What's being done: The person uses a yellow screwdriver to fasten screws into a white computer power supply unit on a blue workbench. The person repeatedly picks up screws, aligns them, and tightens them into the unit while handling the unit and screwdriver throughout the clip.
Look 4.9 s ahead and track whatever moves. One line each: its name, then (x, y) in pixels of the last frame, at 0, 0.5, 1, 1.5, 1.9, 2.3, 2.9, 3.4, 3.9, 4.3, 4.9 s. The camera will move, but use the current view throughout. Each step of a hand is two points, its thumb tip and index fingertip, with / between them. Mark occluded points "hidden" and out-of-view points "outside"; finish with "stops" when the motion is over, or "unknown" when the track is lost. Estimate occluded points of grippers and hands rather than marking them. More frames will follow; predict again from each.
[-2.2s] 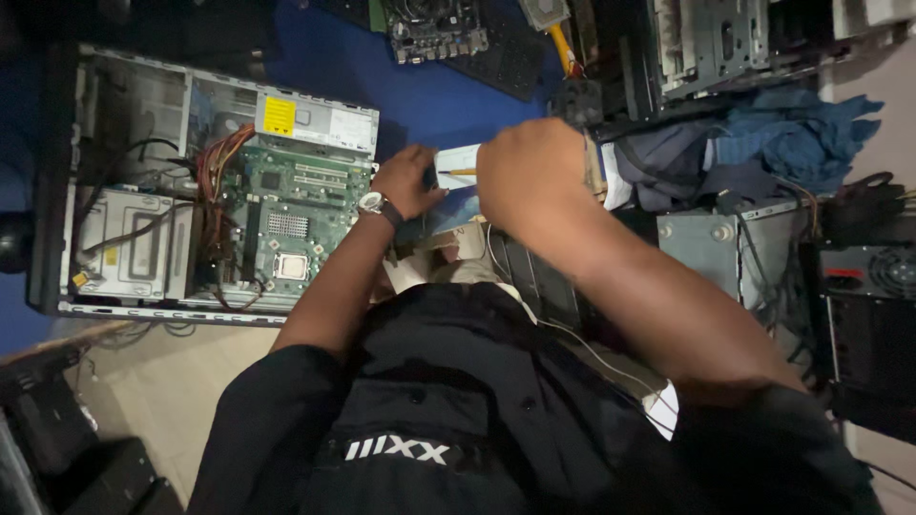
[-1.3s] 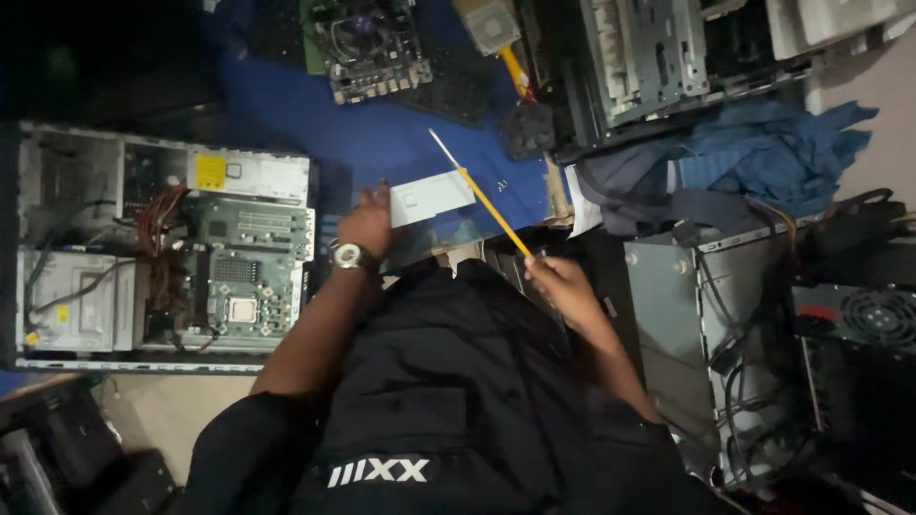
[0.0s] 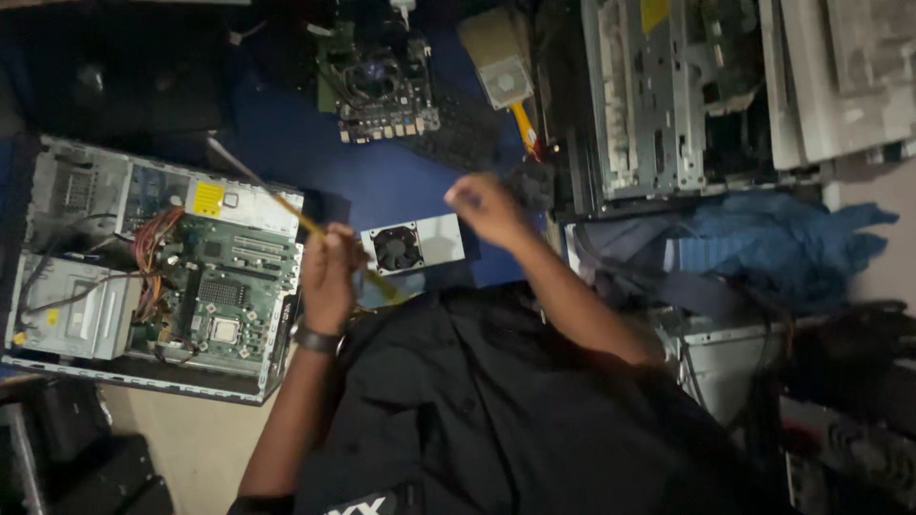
yellow screwdriver: (303, 219) (272, 243) (299, 242) (362, 234) (369, 233) (380, 236) (379, 238) (377, 236) (376, 237) (358, 228) (568, 280)
perforated metal fan cover: (505, 82) (476, 50) (476, 66) (418, 205) (399, 254) (399, 258) (401, 257) (402, 258) (403, 256) stops
left hand: (337, 237)/(350, 237) (294, 256)/(305, 249) (316, 254)/(326, 248) (370, 252)/(371, 251) (379, 255)/(382, 252) (381, 261)/(378, 256) (380, 260)/(379, 257) (379, 258)/(378, 257) (380, 257)/(379, 256) (365, 252)/(369, 249) (503, 267)/(499, 260)
right hand: (452, 200)/(456, 191) (473, 84)/(505, 34) (473, 93)/(500, 53) (422, 224)/(445, 173) (417, 268)/(427, 221) (418, 261)/(424, 235) (421, 259)/(426, 235) (424, 262)/(426, 236) (425, 259)/(427, 234) (438, 264)/(441, 245) (553, 333)/(553, 350)

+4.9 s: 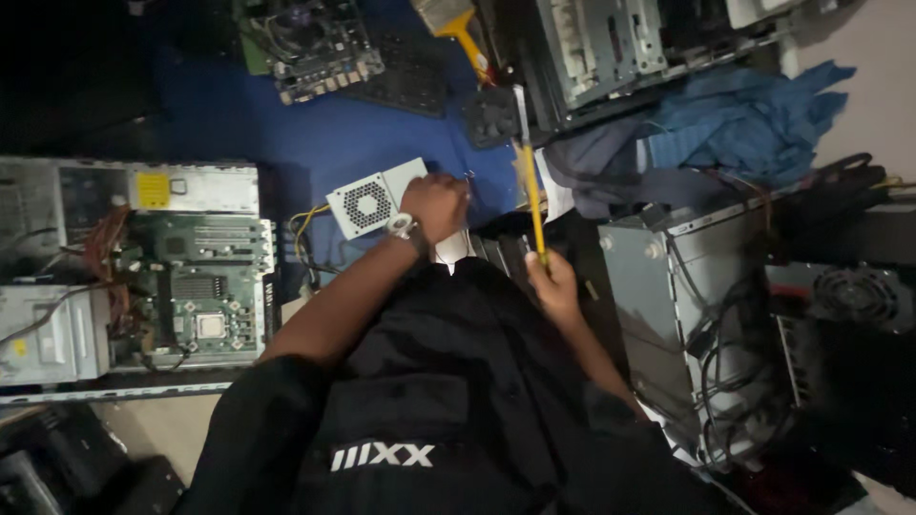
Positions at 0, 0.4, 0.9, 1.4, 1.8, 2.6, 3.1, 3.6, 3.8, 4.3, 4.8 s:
yellow screwdriver: (534, 200) (569, 220) (561, 218) (506, 226) (470, 236) (424, 230) (397, 218) (371, 209) (364, 181) (360, 163) (364, 163)
small screw: hidden hidden hidden (440, 159) (388, 180) (328, 172) (298, 173) hidden hidden hidden hidden
left hand: (464, 200)/(459, 196) (472, 186)/(474, 182) (470, 187)/(474, 177) (433, 170)/(436, 160) (377, 173)/(385, 165) (320, 176)/(331, 169) (291, 179)/(303, 177) (331, 215)/(321, 171) (341, 192)/(350, 165) (344, 184)/(354, 171) (346, 184)/(357, 171)
right hand: (529, 256)/(534, 273) (562, 273)/(570, 293) (563, 275)/(572, 292) (541, 278)/(557, 291) (515, 282)/(531, 292) (483, 284)/(485, 264) (480, 256)/(489, 234) (386, 232)/(401, 192) (333, 207)/(342, 161) (320, 186)/(326, 146) (325, 189)/(332, 148)

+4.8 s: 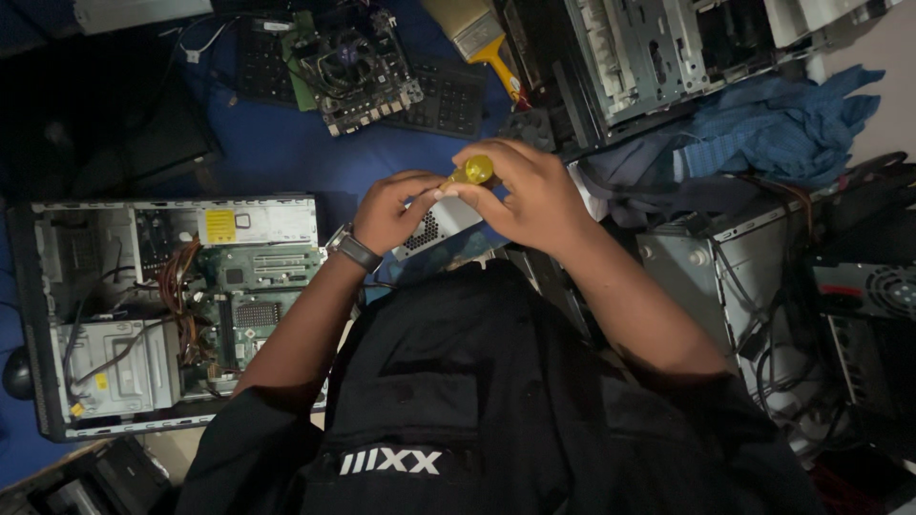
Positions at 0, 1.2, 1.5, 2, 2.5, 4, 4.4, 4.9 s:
yellow screwdriver: (471, 172) (457, 184) (444, 189) (447, 164) (451, 163) hidden (448, 166) hidden
left hand: (439, 193)/(448, 181) (442, 204)/(442, 184) (435, 195)/(442, 177) (445, 192)/(442, 172) (448, 186)/(443, 170) (440, 192)/(438, 166) (442, 182)/(441, 154) (437, 182)/(432, 144)
right hand: (453, 194)/(462, 156) (436, 197)/(471, 175) (453, 204)/(450, 179) (422, 174)/(475, 158) (426, 173)/(483, 163) (402, 203)/(450, 172) (418, 179)/(467, 164) (425, 209)/(413, 162)

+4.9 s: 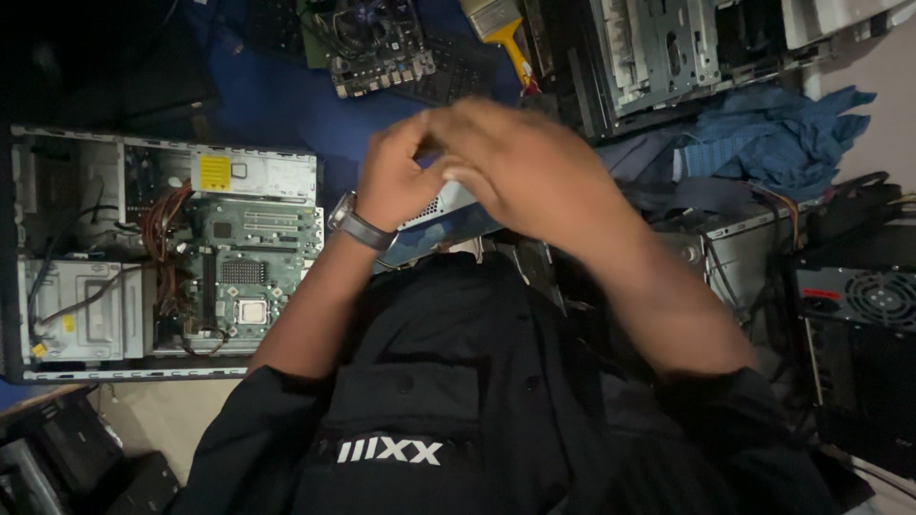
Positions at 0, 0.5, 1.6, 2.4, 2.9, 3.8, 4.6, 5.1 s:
yellow screwdriver: hidden hidden hidden hidden (461, 130) (481, 131) (515, 267) (549, 256)
left hand: (457, 157)/(457, 117) (468, 156)/(455, 135) (470, 162)/(462, 133) (466, 163)/(465, 139) (461, 161)/(463, 127) (464, 174)/(461, 132) (490, 230)/(502, 216) (479, 175)/(480, 171)
right hand: (458, 175)/(452, 125) (440, 119)/(489, 126) (435, 132)/(493, 124) (452, 153)/(476, 133) (437, 144)/(478, 130) (467, 144)/(487, 106) (556, 304)/(547, 302) (560, 310)/(556, 310)

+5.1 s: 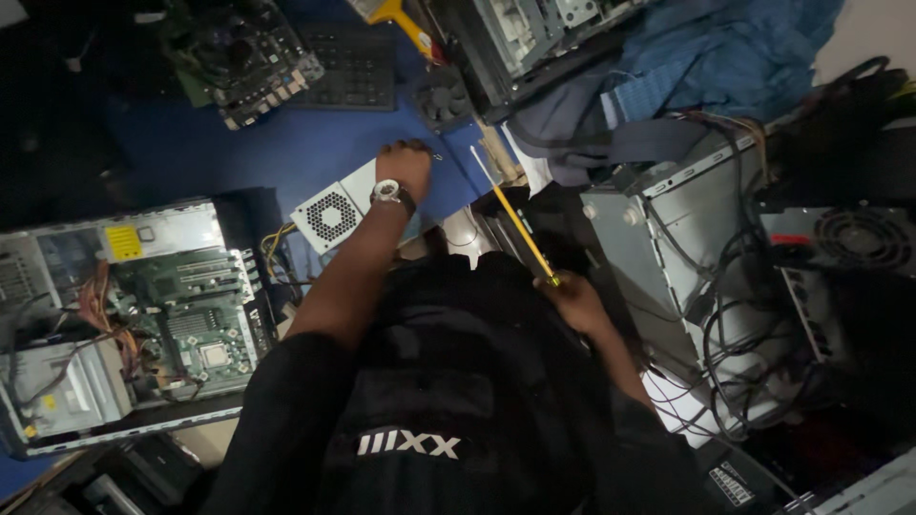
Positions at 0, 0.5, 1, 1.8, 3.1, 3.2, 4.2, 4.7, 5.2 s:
yellow screwdriver: (521, 229) (514, 234) (516, 228) (499, 225) (375, 266) (372, 270) (328, 331) (288, 299) (277, 261)
small screw: hidden hidden hidden (429, 150) (220, 247) (222, 251) (313, 254) hidden hidden
left hand: (419, 164)/(421, 158) (424, 157)/(427, 151) (422, 162)/(424, 150) (418, 147)/(420, 148) (227, 252)/(229, 248) (228, 255)/(231, 249) (288, 256)/(295, 239) (279, 297)/(286, 277) (294, 270)/(298, 257)
right hand: (542, 286)/(541, 285) (541, 293)/(544, 301) (542, 289)/(549, 292) (531, 284)/(538, 287) (432, 314)/(450, 319) (431, 318)/(450, 322) (398, 363)/(410, 333) (246, 342)/(229, 315) (208, 319)/(198, 284)

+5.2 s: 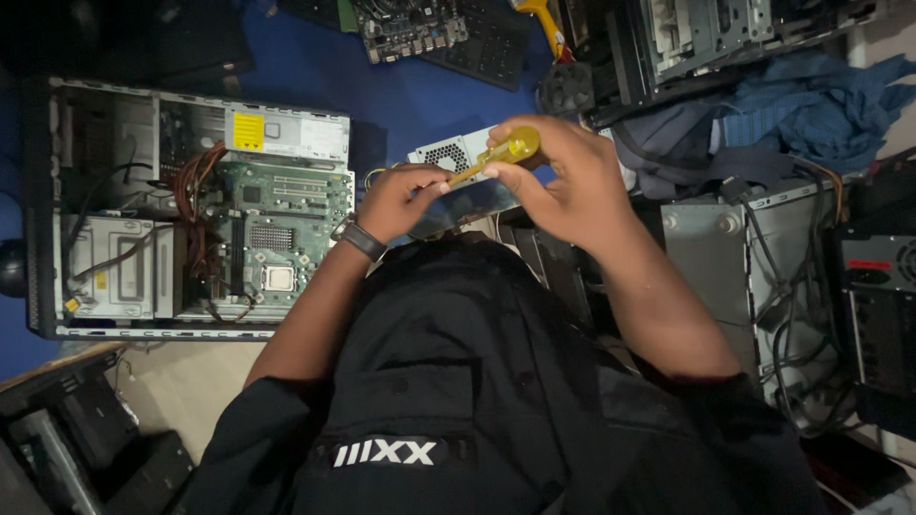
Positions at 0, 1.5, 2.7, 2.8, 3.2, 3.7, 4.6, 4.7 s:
left hand: (446, 188)/(449, 179) (440, 193)/(445, 184) (466, 193)/(463, 167) (466, 182)/(460, 166) (475, 184)/(468, 164) (470, 188)/(474, 172) (479, 178)/(472, 164) (475, 178)/(473, 156)
right hand: (490, 169)/(499, 133) (470, 180)/(480, 141) (465, 175)/(517, 165) (462, 174)/(486, 134) (460, 160)/(518, 155) (459, 177)/(520, 175) (463, 174)/(496, 158) (479, 178)/(484, 155)

